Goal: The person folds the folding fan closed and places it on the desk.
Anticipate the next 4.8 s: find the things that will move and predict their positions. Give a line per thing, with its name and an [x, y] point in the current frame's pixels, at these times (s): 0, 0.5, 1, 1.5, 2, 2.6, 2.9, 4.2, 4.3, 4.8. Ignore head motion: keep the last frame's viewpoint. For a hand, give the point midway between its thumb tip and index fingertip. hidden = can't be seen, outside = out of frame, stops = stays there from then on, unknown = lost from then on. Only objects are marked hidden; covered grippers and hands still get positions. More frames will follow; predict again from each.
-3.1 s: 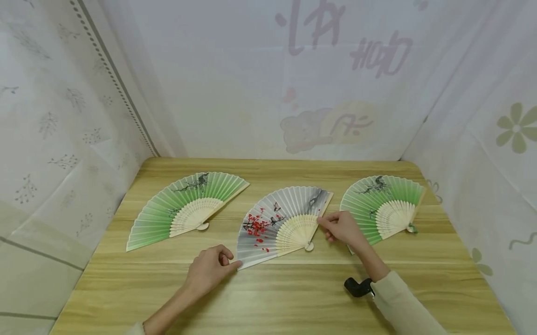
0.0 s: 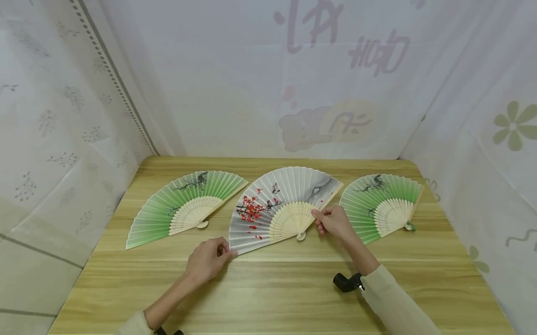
white folding fan with red blossoms: [285, 205] [286, 204] [285, 203] [285, 200] [286, 195] [286, 186] [285, 179] [285, 166] stops
left hand: [225, 256] [222, 252] [218, 244] [217, 237] [215, 231] [214, 217] [213, 205] [210, 181] stops
right hand: [309, 217] [309, 219] [308, 220] [309, 216] [310, 213] [310, 204] [308, 199] [305, 190] stops

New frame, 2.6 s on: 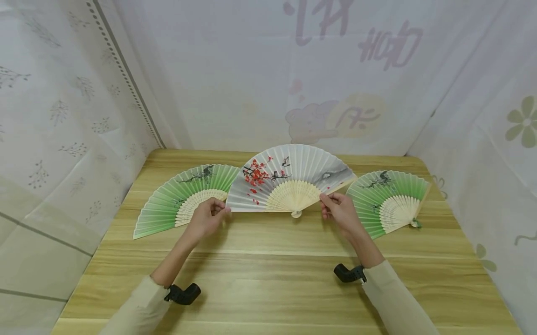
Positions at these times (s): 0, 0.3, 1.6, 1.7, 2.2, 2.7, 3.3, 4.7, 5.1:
white folding fan with red blossoms: [291, 181] [291, 174] [290, 161] [290, 161] [290, 160] [291, 160] [291, 160] [287, 166] [287, 167]
left hand: [220, 210] [218, 199] [216, 175] [216, 174] [218, 171] [219, 167] [221, 164] [224, 161] [226, 160]
right hand: [314, 199] [313, 194] [311, 185] [311, 184] [311, 184] [310, 183] [309, 183] [302, 184] [301, 184]

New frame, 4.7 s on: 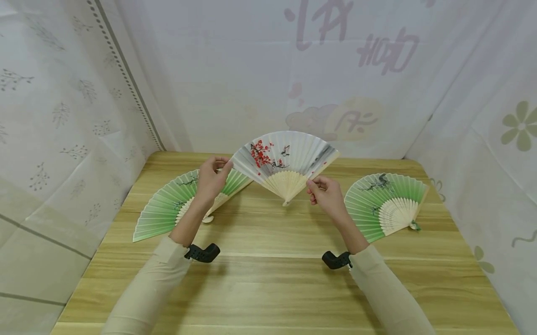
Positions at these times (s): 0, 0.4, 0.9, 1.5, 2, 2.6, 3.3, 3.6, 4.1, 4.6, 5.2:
white folding fan with red blossoms: [286, 167] [286, 169] [285, 171] [286, 172] [285, 174] [284, 176] [283, 178] stops
left hand: [223, 163] [225, 161] [227, 161] [229, 161] [230, 162] [232, 161] [235, 161] [235, 160] [236, 160] [238, 160] [241, 159]
right hand: [301, 186] [300, 186] [299, 188] [298, 189] [296, 189] [295, 191] [293, 191] [292, 192] [290, 192] stops

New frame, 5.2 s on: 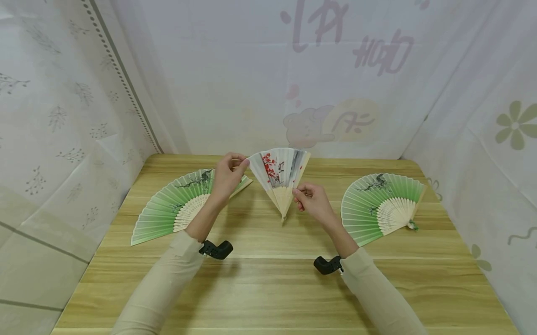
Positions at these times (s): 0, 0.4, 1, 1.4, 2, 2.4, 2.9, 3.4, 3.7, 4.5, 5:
left hand: [240, 161] [243, 160] [246, 160] [249, 161] [251, 165] [252, 165] stops
right hand: [287, 195] [286, 195] [284, 196] [284, 197] [282, 199] [282, 198] [279, 199] stops

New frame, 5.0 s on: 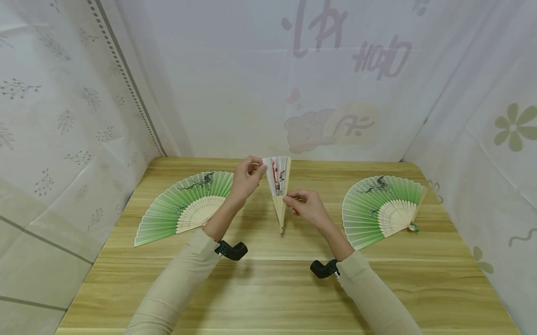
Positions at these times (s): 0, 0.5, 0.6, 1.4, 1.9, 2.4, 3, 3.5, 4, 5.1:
white folding fan with red blossoms: [279, 192] [277, 193] [277, 193] [277, 196] [278, 196] [278, 198] [276, 200] stops
left hand: [258, 166] [258, 166] [257, 167] [260, 168] [266, 174] [262, 175] [263, 176] [265, 175] [265, 178] [266, 180]
right hand: [278, 201] [277, 201] [277, 202] [274, 204] [275, 205] [276, 206] [273, 208] [271, 207] stops

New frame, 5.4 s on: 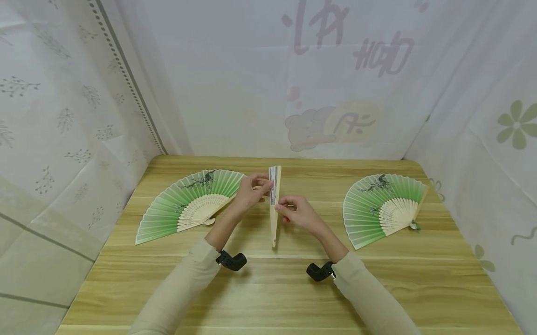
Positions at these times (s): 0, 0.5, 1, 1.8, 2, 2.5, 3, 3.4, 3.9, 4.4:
white folding fan with red blossoms: [274, 204] [277, 202] [279, 201] [283, 204] [282, 205] [283, 208] [284, 210] [284, 212] stops
left hand: [265, 181] [268, 190] [270, 198] [273, 202] [273, 204] [273, 208] [274, 210] [274, 211] stops
right hand: [269, 210] [272, 209] [276, 206] [279, 209] [279, 210] [279, 211] [280, 213] stops

